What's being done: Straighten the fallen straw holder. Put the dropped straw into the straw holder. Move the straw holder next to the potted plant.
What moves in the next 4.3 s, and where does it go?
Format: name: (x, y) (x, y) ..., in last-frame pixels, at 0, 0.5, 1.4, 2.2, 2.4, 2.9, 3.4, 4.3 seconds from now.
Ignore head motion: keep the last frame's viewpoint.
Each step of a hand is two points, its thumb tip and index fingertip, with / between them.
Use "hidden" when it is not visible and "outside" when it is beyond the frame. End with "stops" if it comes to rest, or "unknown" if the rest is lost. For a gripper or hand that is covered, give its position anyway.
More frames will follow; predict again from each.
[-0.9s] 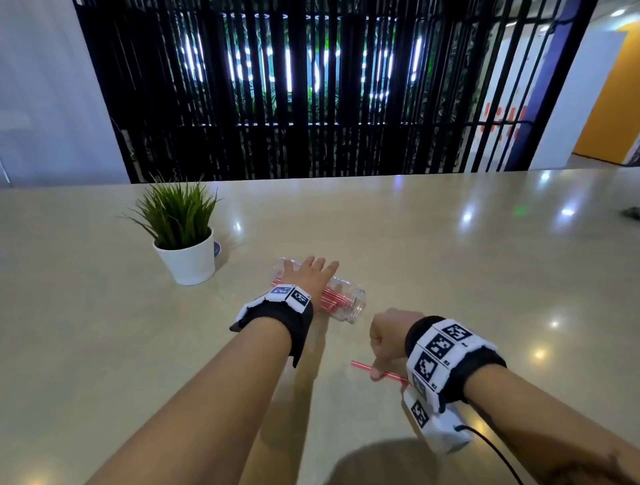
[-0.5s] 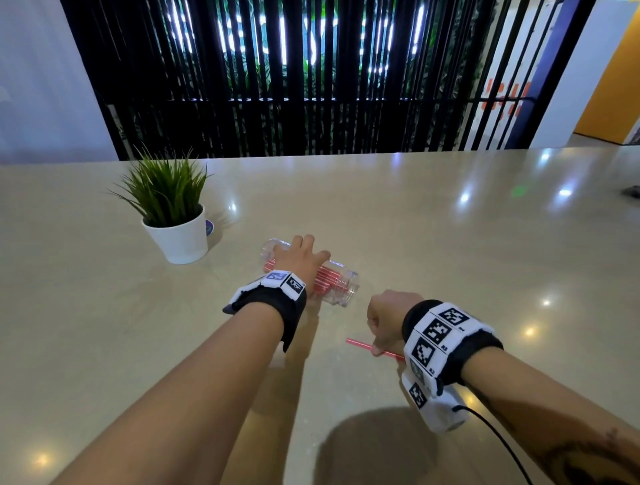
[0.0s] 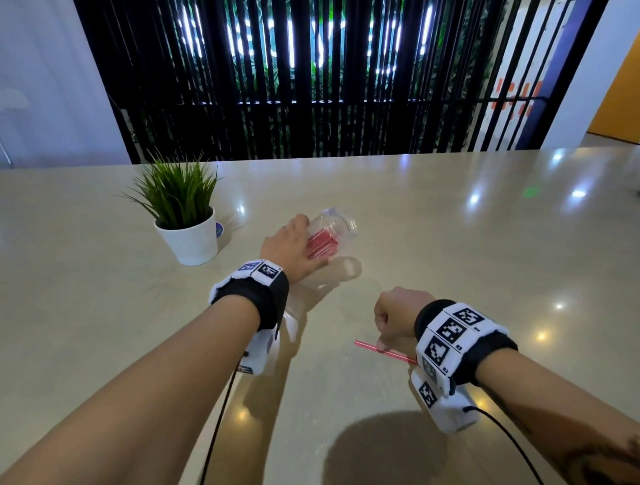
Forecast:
clear jar of red straws: (318, 243) (314, 246) (310, 257) (312, 250) (312, 247) (303, 240) (278, 233) (237, 216)
single red straw: (391, 354) (391, 354) (390, 320) (350, 113) (328, 133) hidden hidden hidden
left hand: (334, 255)/(308, 227) (335, 223)/(310, 216) (335, 229)/(305, 228) (335, 224)/(303, 217) (336, 221)/(303, 214) (328, 210)/(294, 206) (298, 205)/(266, 200) (243, 235)/(229, 215)
right hand: (376, 346)/(388, 331) (376, 356)/(385, 342) (388, 308)/(385, 318) (357, 89)/(369, 47) (329, 114)/(333, 74) (323, 140)/(318, 139) (263, 272)/(290, 222) (234, 244)/(248, 213)

